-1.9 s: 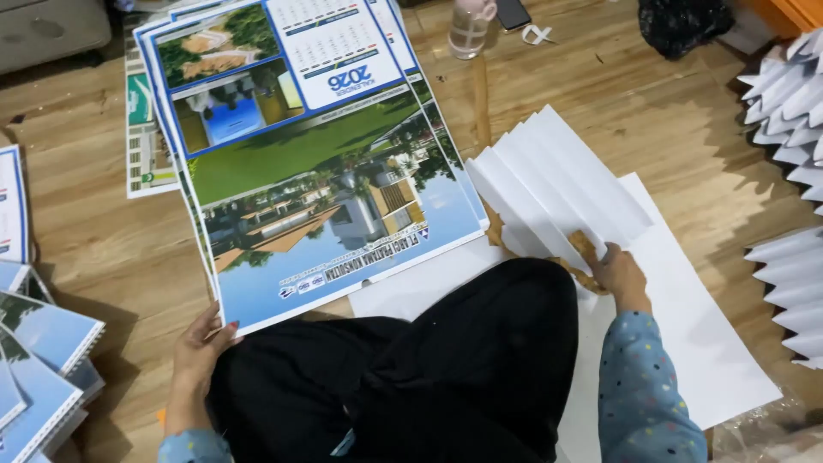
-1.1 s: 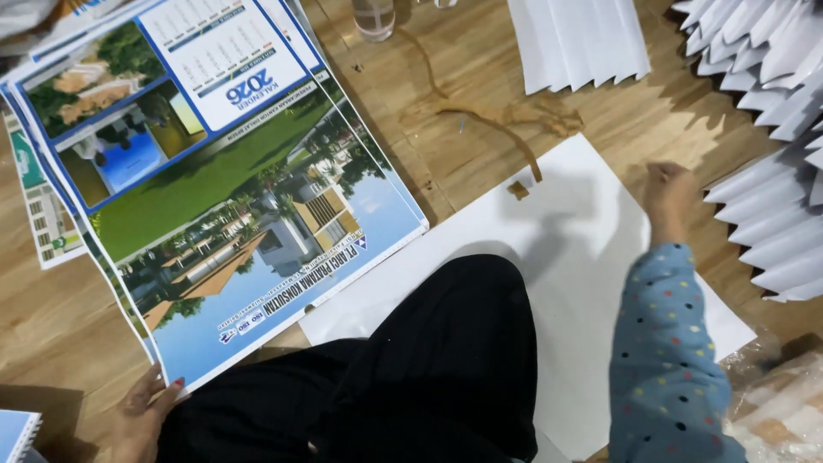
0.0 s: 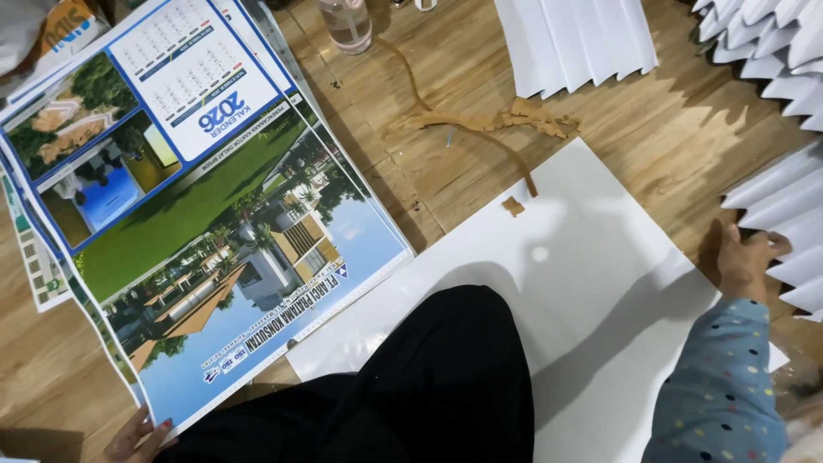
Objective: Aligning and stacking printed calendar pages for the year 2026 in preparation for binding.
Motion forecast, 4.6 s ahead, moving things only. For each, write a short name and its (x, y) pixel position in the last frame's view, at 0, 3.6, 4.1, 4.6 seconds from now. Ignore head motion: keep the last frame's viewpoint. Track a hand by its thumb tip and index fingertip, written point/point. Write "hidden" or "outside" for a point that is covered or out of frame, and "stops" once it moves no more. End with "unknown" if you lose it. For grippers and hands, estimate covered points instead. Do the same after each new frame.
white accordion-folded paper sheet: (784, 219) (480, 171) stops
stack of pleated white paper holding binding wires: hidden (778, 169) (669, 173) (669, 173)
set of 2026 calendar pages: (199, 206) (200, 205) (198, 219) (186, 217)
left hand: (171, 420)/(162, 396) (184, 426)/(174, 395) (179, 420)/(158, 403) (160, 427)/(139, 415)
right hand: (737, 224)/(756, 242) (643, 221)/(649, 226) (544, 251)/(538, 244) (625, 227)/(646, 213)

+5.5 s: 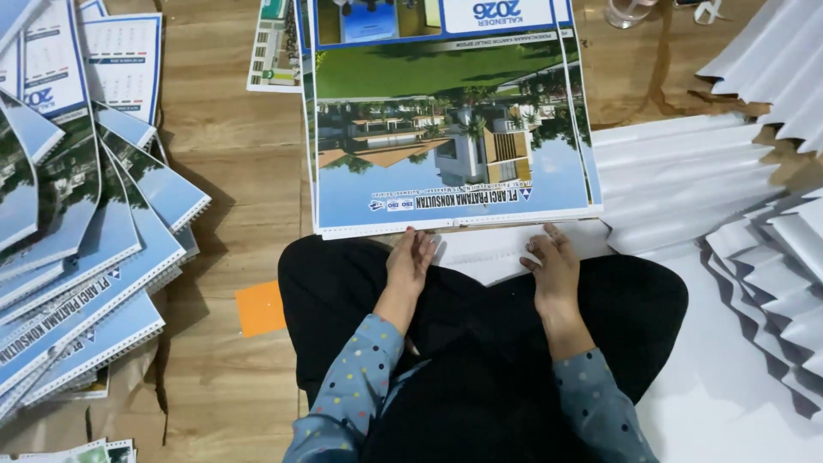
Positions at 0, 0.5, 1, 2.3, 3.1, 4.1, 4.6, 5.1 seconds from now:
set of 2026 calendar pages: (447, 84) (446, 83) (444, 69) outside outside (444, 101) (439, 108) (441, 93)
white wire binding strip: (482, 255) (770, 173) hidden hidden hidden hidden hidden hidden
left hand: (412, 229)/(417, 231) (373, 228)/(372, 228) (321, 204)/(315, 204) (312, 104)/(308, 109) outside (321, 189)/(303, 176) (331, 250)/(301, 204) (331, 228)/(302, 190)
right hand: (544, 238)/(551, 226) (744, 183)/(764, 167) (608, 199)/(587, 215) (605, 94)/(603, 114) (672, 29)/outside (559, 189)/(582, 169) (555, 247)/(582, 199) (554, 225)/(584, 188)

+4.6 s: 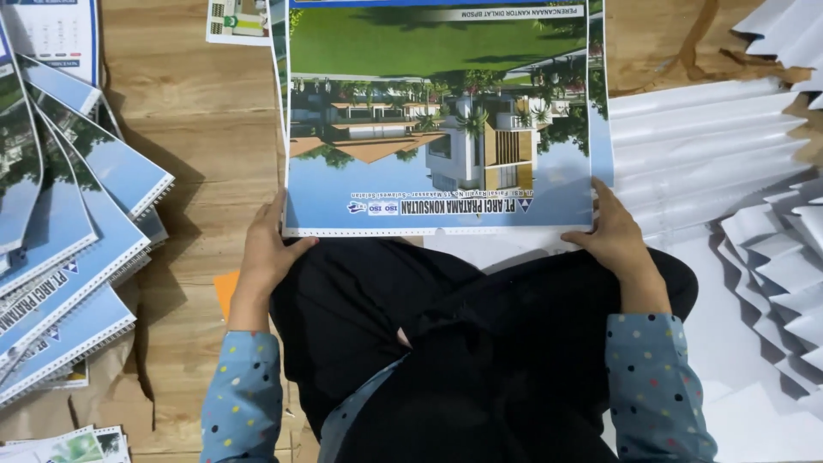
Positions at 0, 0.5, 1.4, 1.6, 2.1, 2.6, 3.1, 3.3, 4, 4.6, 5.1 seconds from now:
set of 2026 calendar pages: (437, 71) (438, 51) (436, 46) (428, 44) (424, 43) (431, 50) stops
white wire binding strip: hidden hidden hidden hidden hidden (589, 218) (476, 242) (481, 240) (480, 242) (481, 244) (492, 226)
left hand: (316, 239)/(280, 187) (315, 212)/(280, 169) (311, 211)/(276, 171) (308, 211)/(274, 174) (279, 205)/(266, 181) (491, 290)/(502, 268) (473, 239)/(477, 240) (478, 241)/(480, 242) (482, 243)/(480, 250) (470, 245)/(472, 244) (481, 224)/(482, 230)
right hand: (562, 234)/(595, 180) (562, 210)/(598, 167) (567, 203)/(592, 172) (634, 183)/(659, 168) (679, 186)/(688, 191) (588, 216)/(585, 192) (535, 233)/(518, 224) (535, 234)/(523, 219) (493, 245)/(489, 231) (521, 233)/(509, 237) (530, 226)/(520, 218)

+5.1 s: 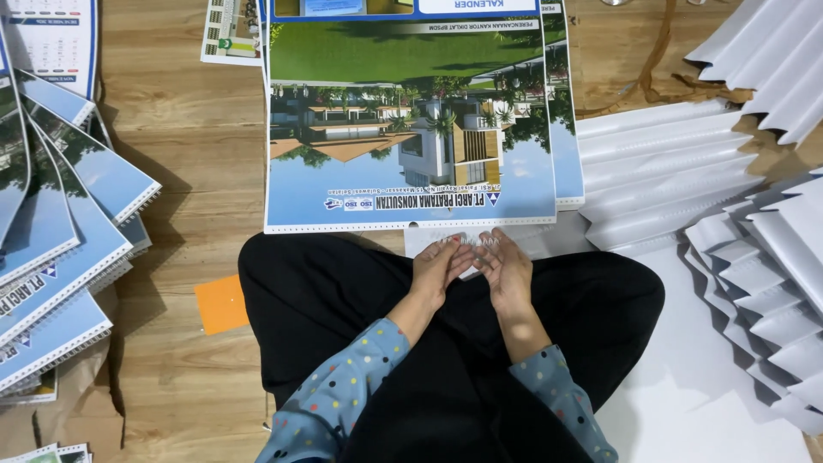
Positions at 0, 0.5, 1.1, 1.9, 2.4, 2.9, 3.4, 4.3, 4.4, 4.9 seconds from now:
white wire binding strip: (468, 239) (470, 231) (473, 227) (479, 225) stops
left hand: (457, 237)/(459, 243) (457, 228)/(459, 234) (457, 223)/(455, 232) (457, 220)/(449, 231) (457, 220)/(450, 229) (457, 220)/(448, 229) (457, 220)/(448, 233) (445, 225)/(440, 229) (437, 226)/(433, 234) (437, 218)/(431, 230)
right hand: (504, 239)/(495, 232) (503, 228)/(495, 233) (503, 223)/(497, 232) (501, 222)/(499, 231) (503, 221)/(498, 233) (501, 221)/(501, 231) (502, 219)/(504, 230) (534, 223)/(528, 227) (534, 222)/(529, 226) (527, 215)/(522, 222)

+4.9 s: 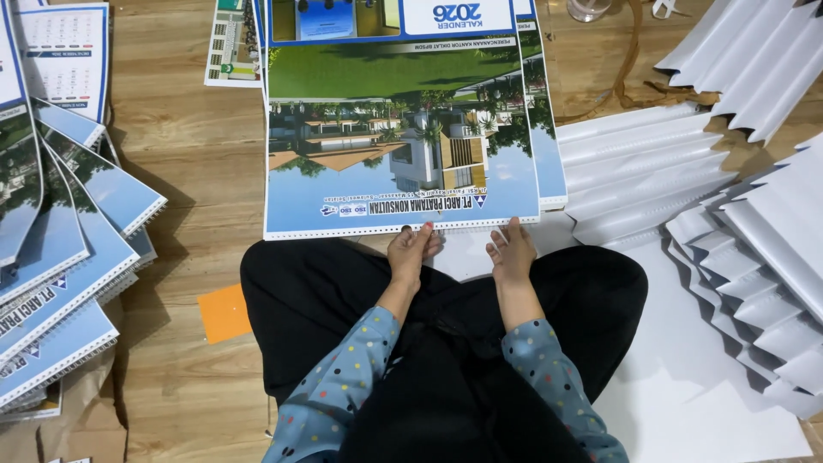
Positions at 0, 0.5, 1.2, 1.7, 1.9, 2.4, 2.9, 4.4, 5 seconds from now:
set of 2026 calendar pages: (397, 87) (421, 91) (444, 80) (446, 82) (445, 82) (449, 77) (457, 80) (448, 82) (448, 82)
white wire binding strip: (473, 225) (521, 197) (546, 199) (545, 197) (547, 197) (550, 195) (559, 198) (552, 199) (552, 199)
white wire binding strip: hidden hidden hidden hidden hidden hidden hidden (423, 303) (422, 259)
left hand: (429, 223)/(424, 235) (398, 222)/(400, 228) (419, 225)/(422, 229) (401, 229)/(404, 232) (400, 230)/(404, 232) (396, 231)/(396, 236) (400, 234)/(403, 239) (435, 262)/(437, 269) (369, 254)/(406, 240)
right hand: (515, 217)/(512, 225) (567, 182)/(574, 186) (807, 226)/(822, 229) (750, 249)/(769, 241) (774, 245)/(801, 230) (756, 267)/(767, 263) (776, 212)/(806, 224) (459, 243)/(443, 244) (479, 241)/(477, 235)

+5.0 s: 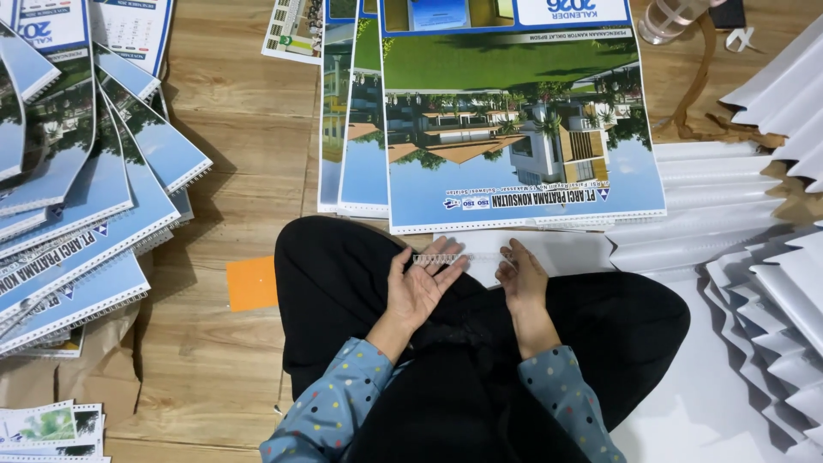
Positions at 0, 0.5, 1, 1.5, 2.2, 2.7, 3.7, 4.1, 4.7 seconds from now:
white wire binding strip: (457, 258) (459, 240) (454, 235) stops
left hand: (408, 246)/(444, 237) (429, 238)/(437, 240) (421, 230)/(429, 234) (422, 228)/(427, 239) (432, 230)/(424, 240) (444, 235)/(430, 238) (423, 233)/(423, 243) (411, 233)/(415, 236) (443, 224)/(441, 229)
right hand: (515, 249)/(513, 243) (510, 238)/(501, 234) (499, 228)/(492, 236) (500, 227)/(492, 235) (496, 227)/(490, 237) (497, 231)/(501, 238) (502, 230)/(503, 241) (506, 232)/(504, 243) (501, 233)/(510, 243)

